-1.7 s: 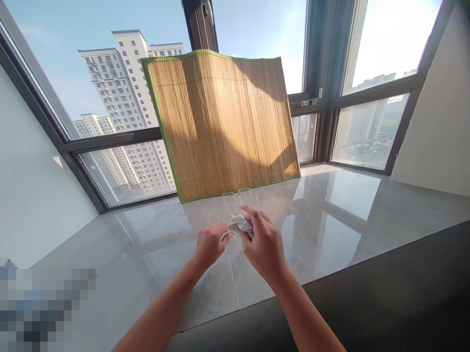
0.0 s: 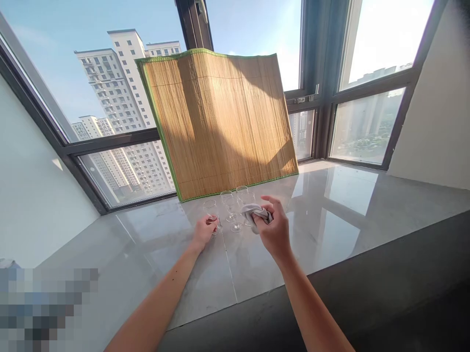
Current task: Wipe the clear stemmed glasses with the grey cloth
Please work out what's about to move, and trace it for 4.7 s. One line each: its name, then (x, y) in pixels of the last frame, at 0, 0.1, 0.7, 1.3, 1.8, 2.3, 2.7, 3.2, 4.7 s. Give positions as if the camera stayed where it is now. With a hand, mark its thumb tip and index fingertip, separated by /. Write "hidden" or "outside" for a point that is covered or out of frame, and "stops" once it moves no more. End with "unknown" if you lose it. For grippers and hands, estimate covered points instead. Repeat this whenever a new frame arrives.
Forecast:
grey cloth: (254, 215) (255, 215) (274, 224) (265, 228) (265, 227) (265, 226) (263, 226) (264, 227) (273, 233)
clear stemmed glass: (212, 212) (212, 211) (213, 210) (210, 209) (190, 212) stops
clear stemmed glass: (234, 214) (234, 214) (234, 214) (234, 214) (234, 214) (230, 214) (191, 221) (181, 235) (181, 235)
clear stemmed glass: (248, 209) (248, 209) (248, 209) (248, 209) (248, 209) (248, 209) (248, 209) (248, 209) (194, 221)
left hand: (220, 221)/(218, 219) (221, 221)/(217, 215) (210, 219)/(211, 218) (218, 227)/(219, 220) (210, 229)/(207, 231) (237, 240)/(239, 226) (213, 238)/(204, 236) (224, 236)/(220, 239) unknown
right hand: (258, 213)/(261, 199) (257, 214)/(260, 200) (279, 223)/(280, 209) (271, 233)/(270, 212) (274, 232)/(270, 213) (273, 232)/(270, 214) (273, 232)/(269, 213) (267, 231)/(270, 214) (186, 234)/(194, 205)

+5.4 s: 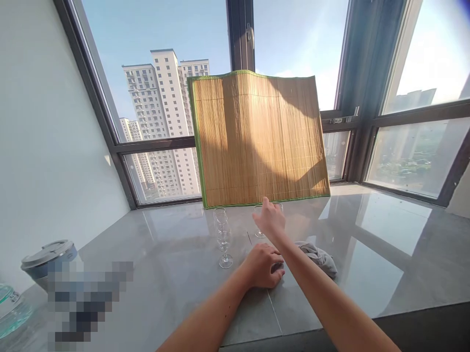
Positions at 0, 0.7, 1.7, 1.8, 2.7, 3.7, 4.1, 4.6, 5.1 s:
grey cloth: (318, 258) (318, 258) (318, 258) (318, 258) (301, 249) (312, 253) (303, 239) (291, 257) (290, 258)
clear stemmed glass: (259, 220) (233, 220) stops
clear stemmed glass: (278, 211) (278, 211) (243, 230) stops
left hand: (284, 274)/(287, 267) (276, 273)/(277, 269) (279, 273)/(282, 267) (277, 272)/(280, 268) (280, 264)/(282, 268) (237, 234)/(221, 225) (231, 223)/(212, 217) (235, 228)/(214, 223) (252, 236)/(235, 226)
right hand: (257, 213)/(264, 199) (231, 215)/(237, 200) (240, 217)/(249, 199) (236, 219)/(245, 201) (301, 254)/(310, 236) (304, 262)/(323, 223) (306, 245)/(297, 221) (294, 264)/(295, 238) (297, 263)/(292, 237)

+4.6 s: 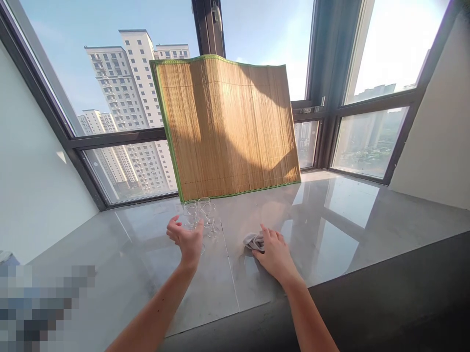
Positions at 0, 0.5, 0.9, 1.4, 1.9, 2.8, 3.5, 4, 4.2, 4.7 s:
grey cloth: (254, 242) (253, 243) (254, 242) (248, 244) (248, 241) (264, 229) (269, 225) (250, 241) (250, 241) (248, 246)
clear stemmed glass: (211, 222) (209, 222) (225, 222) (226, 220) (220, 219) (246, 230) (241, 227) (240, 239) (239, 240) (234, 224)
left hand: (201, 220)/(179, 217) (216, 226)/(200, 218) (233, 238)/(226, 222) (228, 232)/(229, 225) (223, 228)/(224, 224) (235, 238)/(240, 232) (239, 238)/(238, 238) (240, 237)/(237, 236) (237, 236)/(235, 234) (227, 232)/(227, 224)
right hand: (258, 248)/(260, 224) (261, 247)/(257, 223) (259, 246)/(260, 223) (256, 244)/(255, 224) (256, 242)/(253, 221) (268, 230)/(273, 208) (264, 224)/(274, 213) (248, 240)/(250, 221) (248, 243)/(251, 223) (251, 246)/(247, 230)

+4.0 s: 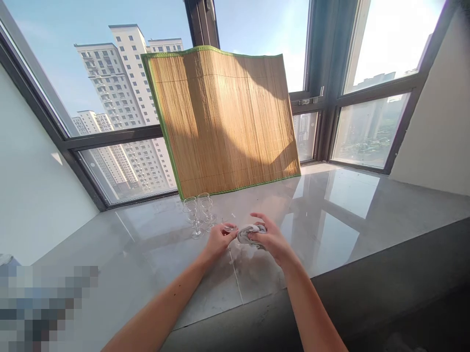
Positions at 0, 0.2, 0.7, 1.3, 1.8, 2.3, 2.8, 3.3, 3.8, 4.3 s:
grey cloth: (251, 235) (251, 235) (249, 240) (232, 235) (241, 217) (243, 211) (243, 221) (246, 220) (232, 220) (219, 199)
clear stemmed glass: (242, 234) (240, 235) (235, 219) (232, 219) (245, 199) (247, 193) stops
clear stemmed glass: (201, 215) (201, 215) (201, 215) (200, 217) (204, 218) (211, 215) (221, 214) (233, 222) (227, 221) (219, 211)
left hand: (241, 232)/(238, 230) (238, 231)/(236, 229) (228, 227)/(228, 220) (216, 225)/(207, 219) (219, 225)/(214, 218) (222, 224)/(222, 225) (224, 224)/(226, 224) (223, 228)/(230, 227) (223, 226)/(226, 225) (220, 222)/(224, 217)
right hand: (250, 234)/(251, 216) (250, 237)/(252, 217) (252, 241)/(248, 225) (239, 238)/(235, 236) (244, 216)/(244, 218) (245, 212)/(246, 203) (247, 227)/(248, 200) (252, 224)/(247, 199) (238, 222)/(230, 199) (225, 201)/(214, 185)

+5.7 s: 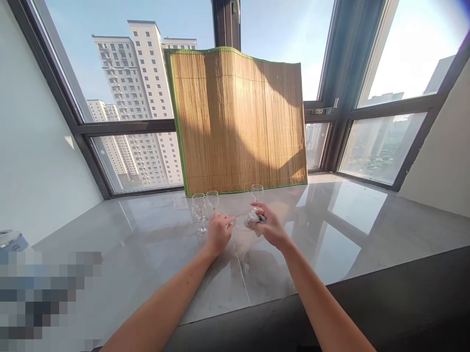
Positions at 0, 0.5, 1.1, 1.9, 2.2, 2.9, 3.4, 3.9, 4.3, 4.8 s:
grey cloth: (256, 218) (253, 224) (245, 228) (264, 215) (273, 213) (239, 230) (262, 216) (257, 224) (253, 227) (243, 225)
clear stemmed glass: (201, 219) (201, 219) (201, 219) (200, 214) (204, 213) (231, 220) (238, 215) (244, 219) (237, 216) (236, 222)
clear stemmed glass: (243, 221) (230, 210) (238, 223) (266, 203) stops
left hand: (233, 222)/(238, 220) (237, 219)/(233, 229) (238, 227)/(245, 224) (202, 218)/(190, 212) (209, 218)/(201, 213) (233, 224)/(238, 215) (230, 224)/(238, 212) (235, 226)/(239, 216) (242, 222)/(235, 212) (241, 228)/(241, 218)
right hand: (252, 223)/(251, 206) (251, 226)/(256, 209) (241, 231)/(244, 217) (263, 215)/(268, 206) (271, 213)/(280, 205) (244, 234)/(235, 217) (263, 219)/(264, 207) (254, 219)/(255, 206) (248, 224)/(252, 212) (237, 234)/(240, 216)

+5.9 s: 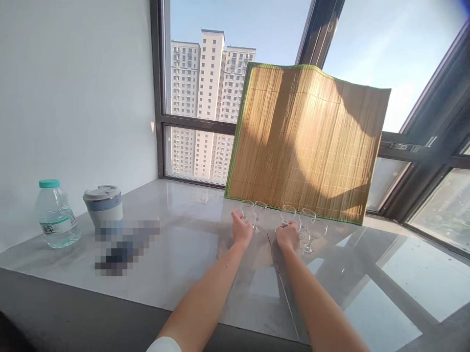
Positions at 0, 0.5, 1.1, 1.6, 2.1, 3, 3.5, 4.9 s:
grey cloth: (284, 228) (288, 234) (279, 242) (305, 242) (307, 244) (284, 243) (282, 241) (296, 242)
clear stemmed glass: (247, 212) (242, 216) (279, 225) (280, 232) (282, 232) (275, 228) (274, 235) (303, 230)
left hand: (247, 222)/(238, 211) (245, 223)/(241, 215) (275, 237)/(277, 231) (271, 235)/(276, 230) (273, 235)/(274, 233) (285, 239)/(282, 243) (283, 239)/(282, 247) (257, 225)/(251, 214)
right hand: (283, 227)/(290, 223) (286, 233)/(294, 229) (286, 247)/(278, 234) (304, 244)/(308, 230) (305, 240)/(308, 234) (282, 246)/(287, 230) (281, 244)/(283, 236) (296, 245)/(298, 234)

